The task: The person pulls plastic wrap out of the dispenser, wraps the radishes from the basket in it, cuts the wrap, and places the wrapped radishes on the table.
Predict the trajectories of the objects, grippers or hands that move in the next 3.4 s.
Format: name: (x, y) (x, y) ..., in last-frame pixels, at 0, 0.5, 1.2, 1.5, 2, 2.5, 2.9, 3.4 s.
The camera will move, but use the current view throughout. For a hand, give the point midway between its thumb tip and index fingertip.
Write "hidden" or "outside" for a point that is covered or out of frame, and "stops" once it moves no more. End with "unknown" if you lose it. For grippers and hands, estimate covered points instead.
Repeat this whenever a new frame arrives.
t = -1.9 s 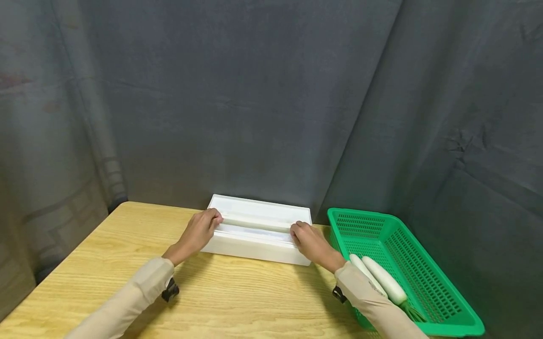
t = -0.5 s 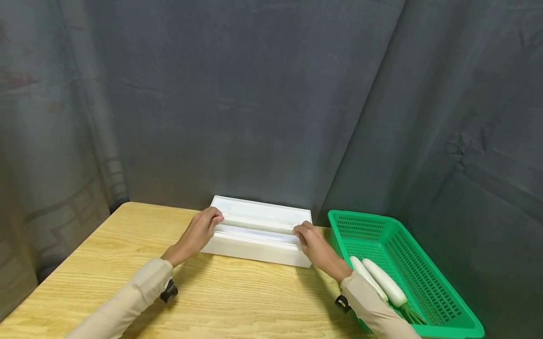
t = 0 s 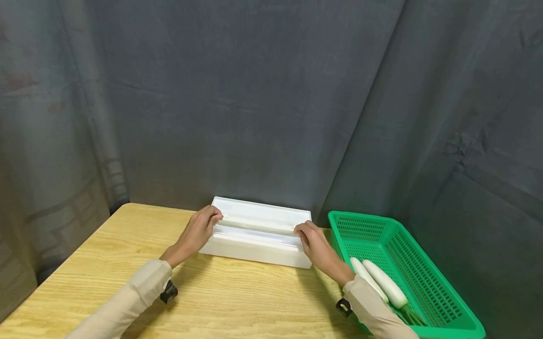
left hand: (222, 219) (221, 217) (220, 214) (220, 212) (220, 210) (220, 208) (218, 206) (218, 202)
right hand: (300, 235) (302, 232) (304, 230) (305, 230) (306, 229) (308, 226) (308, 224) (310, 220)

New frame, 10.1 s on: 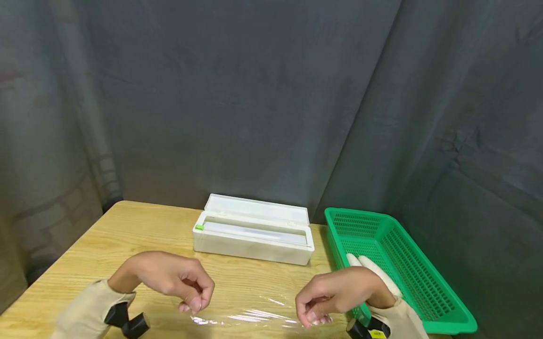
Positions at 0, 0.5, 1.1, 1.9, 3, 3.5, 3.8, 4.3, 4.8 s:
left hand: (195, 314) (198, 334) outside outside outside outside (207, 337) (218, 274) (209, 239)
right hand: (313, 329) outside outside outside outside outside (287, 337) (288, 293) (301, 260)

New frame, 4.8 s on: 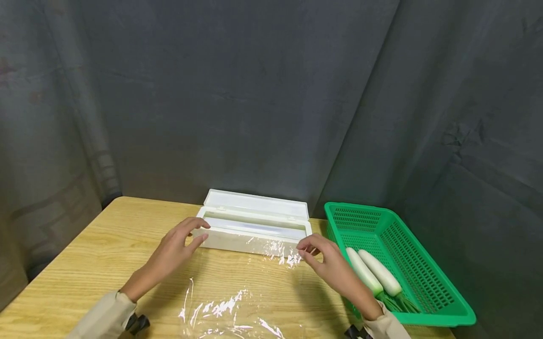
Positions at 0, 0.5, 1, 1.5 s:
left hand: (209, 234) (204, 223) stops
right hand: (301, 254) (328, 236) (338, 237) (347, 233)

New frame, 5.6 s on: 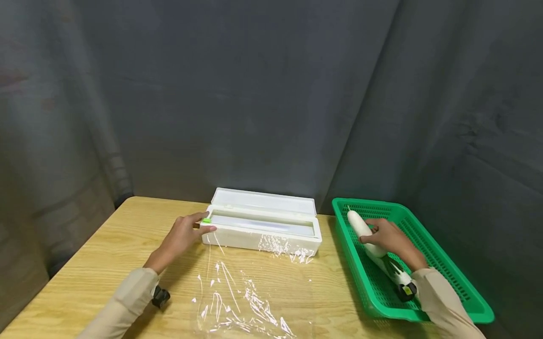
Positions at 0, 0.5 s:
white radish with green leaves: (366, 234) (351, 227)
right hand: (366, 233) (348, 227)

